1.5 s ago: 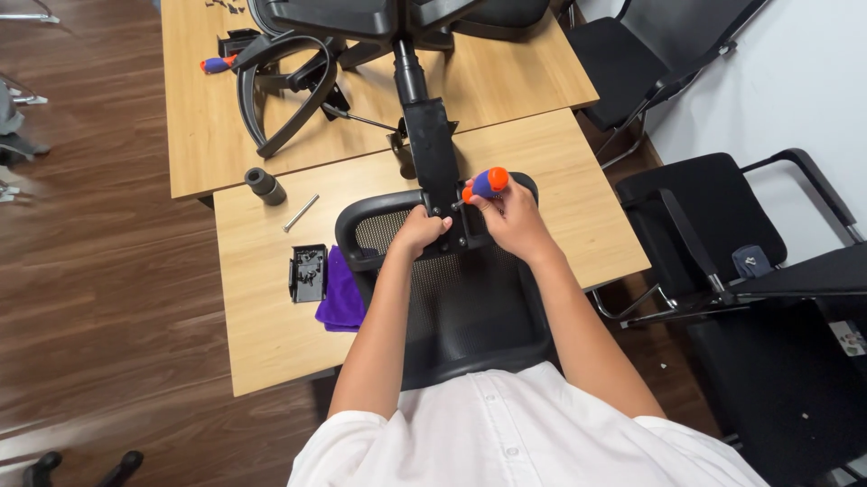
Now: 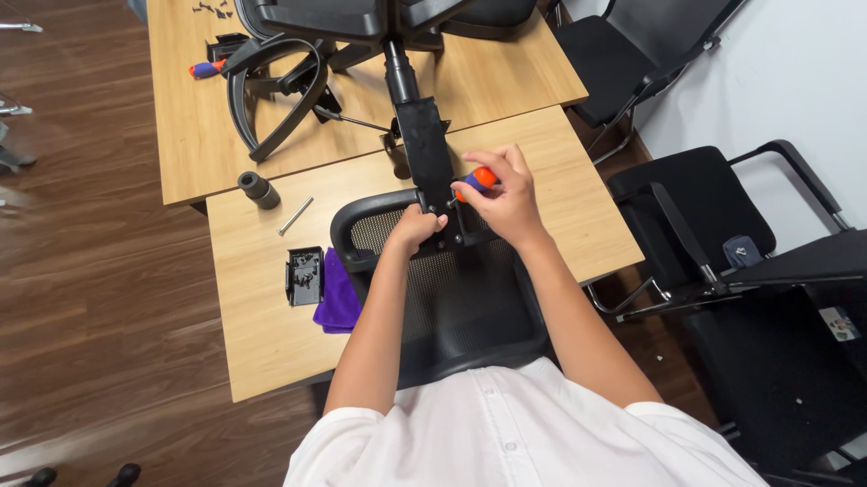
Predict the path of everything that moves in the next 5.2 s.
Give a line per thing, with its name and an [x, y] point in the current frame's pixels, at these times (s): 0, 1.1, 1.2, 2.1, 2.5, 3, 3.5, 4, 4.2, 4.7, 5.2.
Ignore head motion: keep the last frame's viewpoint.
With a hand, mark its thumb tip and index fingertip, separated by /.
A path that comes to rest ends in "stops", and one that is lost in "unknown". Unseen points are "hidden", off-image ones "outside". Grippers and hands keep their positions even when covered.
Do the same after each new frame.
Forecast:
orange and blue screwdriver: [473, 184] [474, 187] [473, 186] [454, 224] [453, 225] [459, 224] [456, 226] [454, 224] [453, 229] stops
right hand: [457, 188]/[465, 157] [457, 188]/[477, 166] [454, 185]/[472, 171] [438, 231]/[452, 213] [437, 232]/[451, 214] [443, 233]/[457, 212] [441, 234]/[454, 214] [438, 235]/[452, 214] [439, 239]/[451, 219] [435, 242]/[446, 219] [429, 243]/[449, 217]

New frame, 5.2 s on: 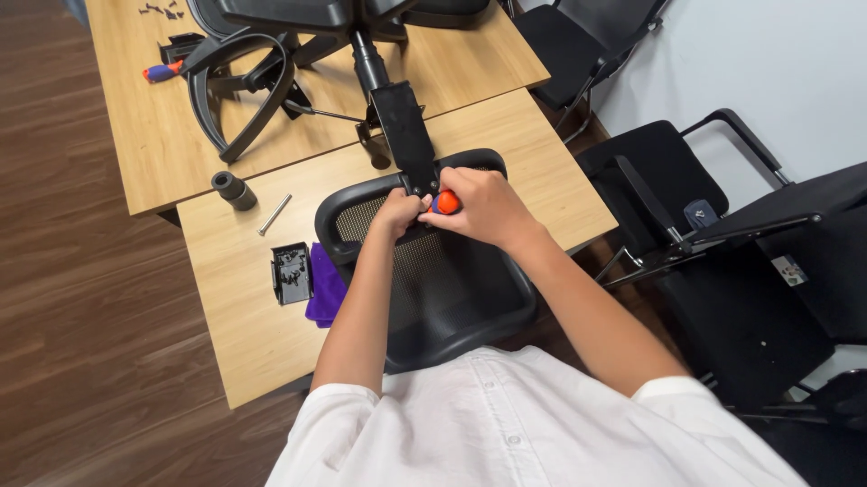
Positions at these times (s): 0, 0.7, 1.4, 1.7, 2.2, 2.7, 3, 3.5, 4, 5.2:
right hand: [426, 221]/[444, 193] [433, 209]/[442, 181] [466, 215]/[426, 214] [431, 228]/[429, 222] [473, 216]/[429, 211] [473, 216]/[439, 216] [468, 219]/[441, 225] [450, 226]/[430, 211] [443, 212]/[435, 204] [428, 244]/[435, 216]

